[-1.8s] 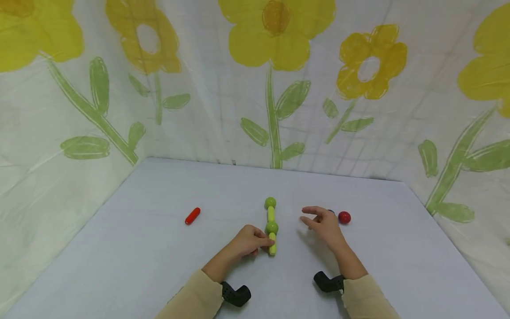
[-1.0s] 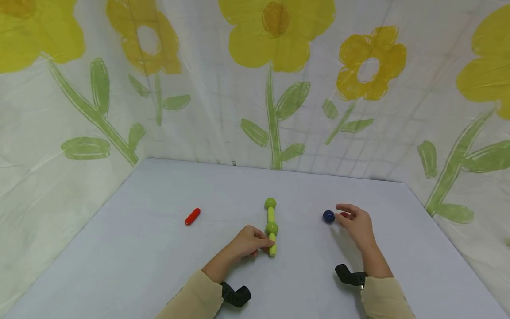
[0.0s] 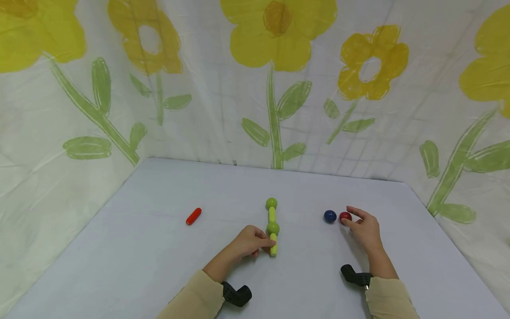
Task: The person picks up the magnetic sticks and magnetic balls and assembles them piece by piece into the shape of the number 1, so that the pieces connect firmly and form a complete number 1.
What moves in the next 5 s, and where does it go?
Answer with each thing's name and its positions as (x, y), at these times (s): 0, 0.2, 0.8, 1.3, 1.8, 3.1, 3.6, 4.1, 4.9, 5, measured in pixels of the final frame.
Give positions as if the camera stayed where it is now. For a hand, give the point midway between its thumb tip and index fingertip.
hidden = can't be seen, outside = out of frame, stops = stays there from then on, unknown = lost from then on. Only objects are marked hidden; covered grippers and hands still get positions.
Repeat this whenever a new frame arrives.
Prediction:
red magnetic ball: (345, 218) (345, 218) (346, 218) (347, 218) (348, 218) (346, 227) (340, 231) (323, 237) (299, 249) (295, 251)
right hand: (343, 215) (343, 215) (343, 217) (343, 217) (346, 216) (345, 226) (336, 231) (318, 238) (294, 251) (291, 253)

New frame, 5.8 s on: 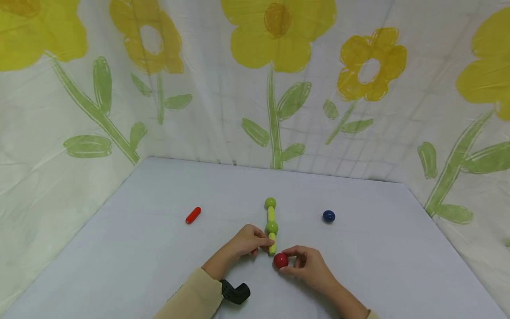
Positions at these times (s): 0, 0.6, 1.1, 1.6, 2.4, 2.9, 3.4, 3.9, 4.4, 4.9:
left hand: (268, 245) (269, 244) (269, 245) (269, 244) (255, 225) (230, 207) (208, 198) (192, 200) (188, 211) (190, 214)

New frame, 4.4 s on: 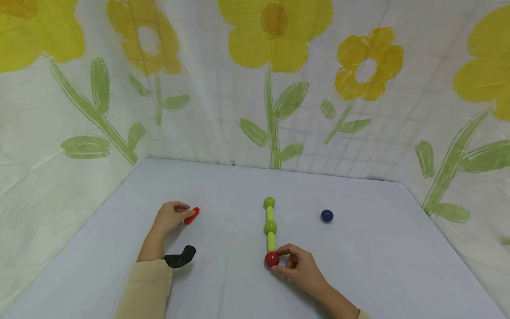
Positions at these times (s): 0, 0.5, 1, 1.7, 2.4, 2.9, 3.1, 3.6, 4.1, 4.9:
green magnetic ball-and-stick chain: (270, 225) (270, 225) (270, 225) (269, 223) (270, 217) (270, 213) (270, 212) (271, 208) stops
red magnetic ball: (272, 260) (272, 259) (272, 259) (270, 256) (271, 249) (270, 243) (271, 240) (271, 236) stops
red magnetic stick: (192, 215) (192, 216) (193, 215) (197, 214) (202, 218) (212, 220) (224, 224) (235, 230) (244, 235) (256, 241)
left hand: (187, 211) (188, 214) (189, 218) (193, 216) (198, 219) (210, 221) (221, 224) (232, 230) (242, 235) (255, 243)
right hand: (270, 262) (270, 262) (270, 262) (269, 257) (269, 250) (269, 246) (269, 243) (269, 238) stops

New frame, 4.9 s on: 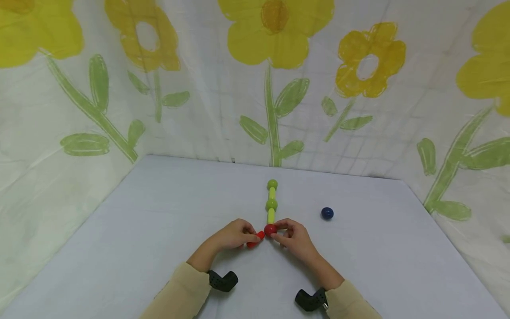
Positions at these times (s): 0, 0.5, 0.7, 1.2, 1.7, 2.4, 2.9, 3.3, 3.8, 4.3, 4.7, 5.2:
red magnetic stick: (256, 239) (257, 239) (257, 239) (257, 239) (257, 240) (264, 246) (267, 246) stops
left hand: (255, 241) (255, 240) (255, 240) (255, 240) (254, 239) (262, 245) stops

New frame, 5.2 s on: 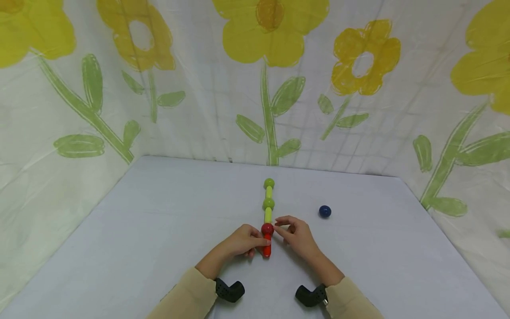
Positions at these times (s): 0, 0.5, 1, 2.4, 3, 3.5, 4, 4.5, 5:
blue magnetic ball: (325, 212) (325, 212) hidden (329, 213) (330, 213) (328, 214) (326, 216) (321, 220) (309, 230)
right hand: (272, 225) (290, 216) (305, 212) (325, 211) (325, 212) (325, 213) (323, 215) (318, 220) (305, 230)

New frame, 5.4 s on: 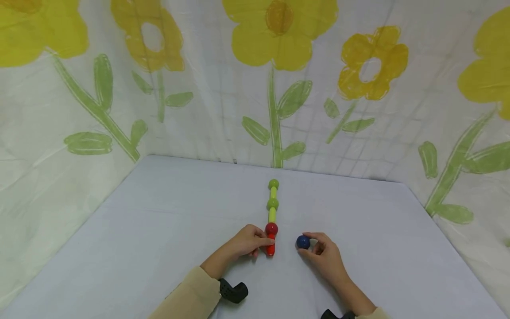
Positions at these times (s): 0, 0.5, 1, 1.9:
blue magnetic ball: (303, 243) (289, 255) (280, 261) (271, 264)
right hand: (298, 243) (283, 255) (274, 262) (266, 264)

